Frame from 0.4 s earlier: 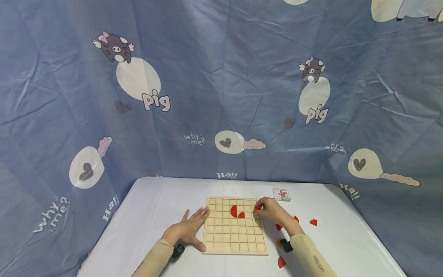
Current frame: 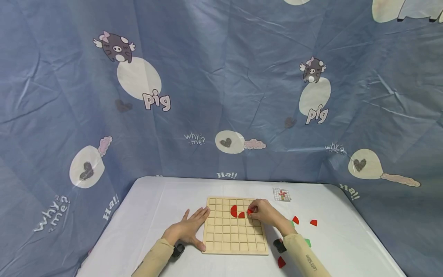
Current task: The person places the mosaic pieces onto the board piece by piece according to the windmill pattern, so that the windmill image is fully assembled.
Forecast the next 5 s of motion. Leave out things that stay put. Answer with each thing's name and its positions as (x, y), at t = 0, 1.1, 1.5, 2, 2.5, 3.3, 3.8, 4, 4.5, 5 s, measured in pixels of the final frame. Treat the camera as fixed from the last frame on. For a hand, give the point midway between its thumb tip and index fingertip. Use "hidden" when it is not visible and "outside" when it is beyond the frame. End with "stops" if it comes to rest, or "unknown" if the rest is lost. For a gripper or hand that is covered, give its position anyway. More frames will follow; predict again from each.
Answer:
red quarter-circle mosaic piece: (296, 220) (296, 220) (296, 220) (296, 220) (296, 220) (296, 219) (292, 214) (288, 211) stops
right hand: (244, 213) (242, 215) (242, 215) (256, 211) (281, 210) (290, 219) (287, 216) (285, 213) stops

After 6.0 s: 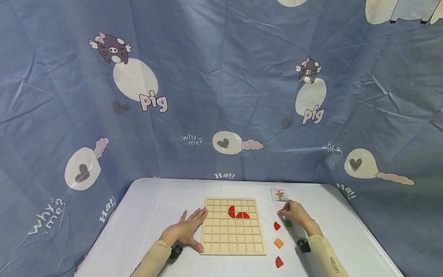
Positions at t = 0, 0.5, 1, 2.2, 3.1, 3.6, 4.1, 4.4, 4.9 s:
red quarter-circle mosaic piece: (282, 213) (283, 210) (280, 211) (251, 213) (224, 223) stops
right hand: (277, 211) (277, 212) (276, 212) (247, 214) (220, 223) (220, 222) (219, 222) (224, 219) (253, 218)

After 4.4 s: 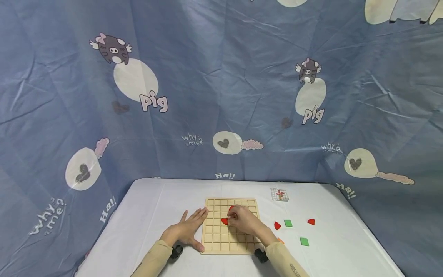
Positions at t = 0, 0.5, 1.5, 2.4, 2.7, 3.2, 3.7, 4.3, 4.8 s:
right hand: (224, 219) (254, 218) (271, 225) (268, 221) (269, 222) (268, 219) (269, 220) stops

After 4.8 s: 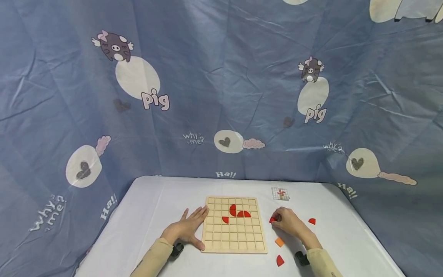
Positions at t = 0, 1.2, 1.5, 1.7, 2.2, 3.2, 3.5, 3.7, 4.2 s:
red quarter-circle mosaic piece: (272, 220) (237, 220) (234, 224) (233, 224) (233, 222) stops
right hand: (268, 222) (232, 220) (228, 221) (227, 221) (229, 222) (229, 218) (229, 219) (229, 220) (239, 216)

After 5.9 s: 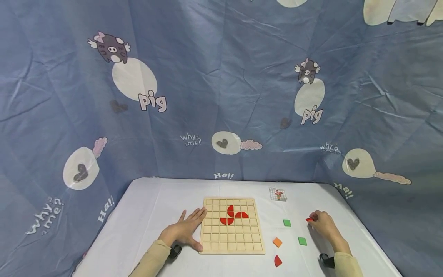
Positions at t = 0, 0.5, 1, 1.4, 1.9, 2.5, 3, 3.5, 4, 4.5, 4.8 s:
red quarter-circle mosaic piece: (309, 219) (309, 219) (312, 216) (307, 219) hidden hidden (309, 221) (309, 220) (287, 214) (254, 215) (245, 218)
right hand: (305, 220) (305, 221) (303, 220) (301, 221) (304, 222) (302, 220) (303, 223) (304, 223) (281, 216) (248, 216) (239, 219)

